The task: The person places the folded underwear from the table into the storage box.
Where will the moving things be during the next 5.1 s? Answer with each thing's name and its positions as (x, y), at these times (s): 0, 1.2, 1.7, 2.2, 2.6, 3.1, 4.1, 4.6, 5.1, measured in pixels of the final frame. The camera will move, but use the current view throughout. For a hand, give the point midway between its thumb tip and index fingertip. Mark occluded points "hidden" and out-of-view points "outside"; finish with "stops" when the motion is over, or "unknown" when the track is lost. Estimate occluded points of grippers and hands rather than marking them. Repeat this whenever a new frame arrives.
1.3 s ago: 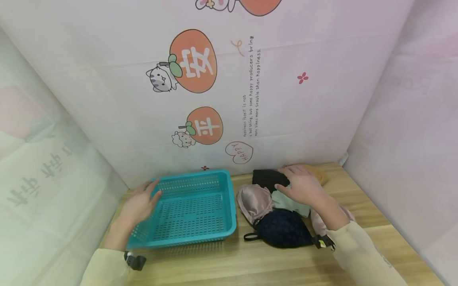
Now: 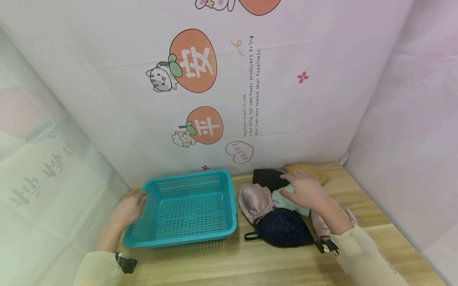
left hand: (150, 195) (144, 195) (143, 195) (141, 198) stops
right hand: (285, 184) (287, 189) (288, 190) (289, 192) (289, 195) (290, 198) (291, 209) (292, 216) (293, 223)

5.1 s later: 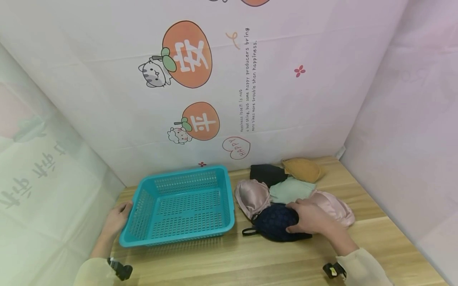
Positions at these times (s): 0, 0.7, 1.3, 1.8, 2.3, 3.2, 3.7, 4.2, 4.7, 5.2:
navy lace bra: (279, 223) (279, 223) (277, 224) (276, 227) (274, 229) (271, 209) (266, 198) (257, 191) (240, 190) (221, 197)
right hand: (291, 219) (290, 222) (289, 223) (289, 225) (289, 227) (286, 210) (281, 200) (271, 192) (256, 191) (238, 196)

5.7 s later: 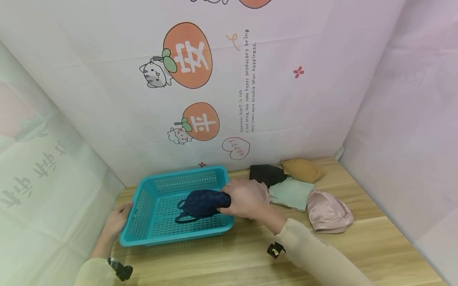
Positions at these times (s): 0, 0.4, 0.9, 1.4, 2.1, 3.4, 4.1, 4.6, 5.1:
navy lace bra: (206, 203) (200, 209) (194, 214) (201, 218) stops
right hand: (223, 203) (217, 208) (211, 213) (214, 212) (222, 206) (245, 191) (252, 190) (252, 191) (255, 191)

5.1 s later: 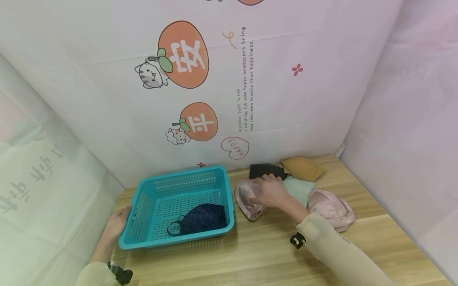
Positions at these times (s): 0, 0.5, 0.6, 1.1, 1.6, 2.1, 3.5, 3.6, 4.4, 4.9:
dusty pink satin bra: (250, 199) (250, 199) (250, 199) (249, 199) (248, 198) (247, 198) (246, 200) (246, 200) (245, 190) (243, 182)
right hand: (255, 191) (257, 192) (257, 193) (258, 194) (258, 194) (258, 194) (258, 201) (259, 200) (260, 191) (259, 184)

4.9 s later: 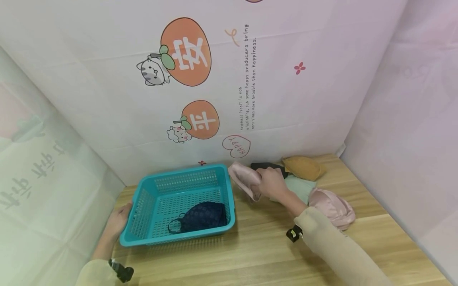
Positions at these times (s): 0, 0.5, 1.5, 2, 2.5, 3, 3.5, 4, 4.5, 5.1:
dusty pink satin bra: (245, 180) (242, 173) (232, 164) (222, 162) (210, 163) (200, 165) (197, 171) (197, 177) (205, 193) (205, 193)
right hand: (260, 183) (257, 176) (246, 168) (236, 165) (224, 166) (215, 168) (211, 173) (212, 178) (212, 181) (215, 182)

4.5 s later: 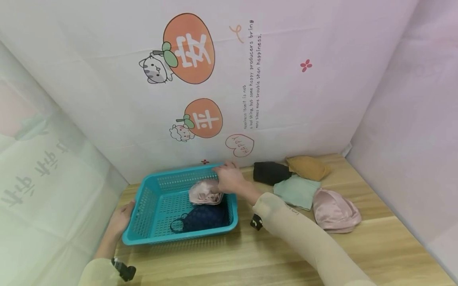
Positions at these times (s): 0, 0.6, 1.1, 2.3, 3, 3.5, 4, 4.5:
right hand: (215, 181) (218, 181) (227, 183) (246, 177) (254, 175) (258, 172) (265, 171) (270, 170)

